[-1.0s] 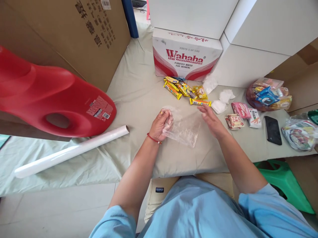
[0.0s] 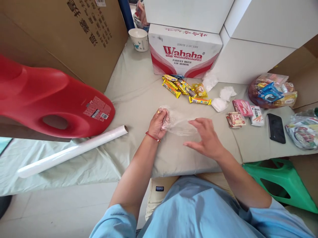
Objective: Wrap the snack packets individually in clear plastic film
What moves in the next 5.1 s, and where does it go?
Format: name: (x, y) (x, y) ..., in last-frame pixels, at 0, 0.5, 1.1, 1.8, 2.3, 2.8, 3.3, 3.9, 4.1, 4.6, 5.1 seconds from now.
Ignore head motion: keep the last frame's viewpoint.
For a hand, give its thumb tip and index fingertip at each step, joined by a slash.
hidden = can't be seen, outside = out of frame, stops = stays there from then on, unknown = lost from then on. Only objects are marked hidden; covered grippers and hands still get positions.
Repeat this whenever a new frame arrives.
clear plastic film sheet: (181, 123) (187, 114) (186, 128) (189, 121) (189, 121) (191, 128) (183, 132) (185, 134) (188, 134) (188, 133) (192, 134)
left hand: (169, 108)/(165, 113) (164, 106)/(162, 110) (179, 115)/(174, 119) (171, 130)/(165, 128) (176, 128)/(177, 106) (174, 134)/(179, 134) (175, 160)/(179, 149) (169, 153)/(169, 134) (168, 156)/(169, 131) (156, 149)/(168, 135) (172, 133)/(173, 128)
right hand: (187, 138)/(190, 124) (191, 121)/(193, 122) (187, 119)/(192, 123) (213, 130)/(215, 131) (207, 133)/(208, 132) (210, 130)/(211, 129) (206, 123)/(206, 122) (218, 152)/(209, 146) (229, 152)/(220, 149) (175, 170)/(168, 168) (166, 175)/(158, 169)

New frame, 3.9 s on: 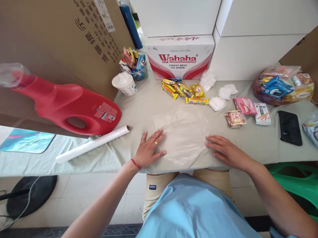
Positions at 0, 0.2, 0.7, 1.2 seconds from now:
left hand: (165, 151)/(166, 133) (164, 154)/(165, 131) (153, 147)/(165, 134) (168, 133)/(169, 128)
right hand: (213, 152)/(204, 146) (224, 153)/(215, 150) (168, 167)/(162, 165) (160, 171)/(154, 165)

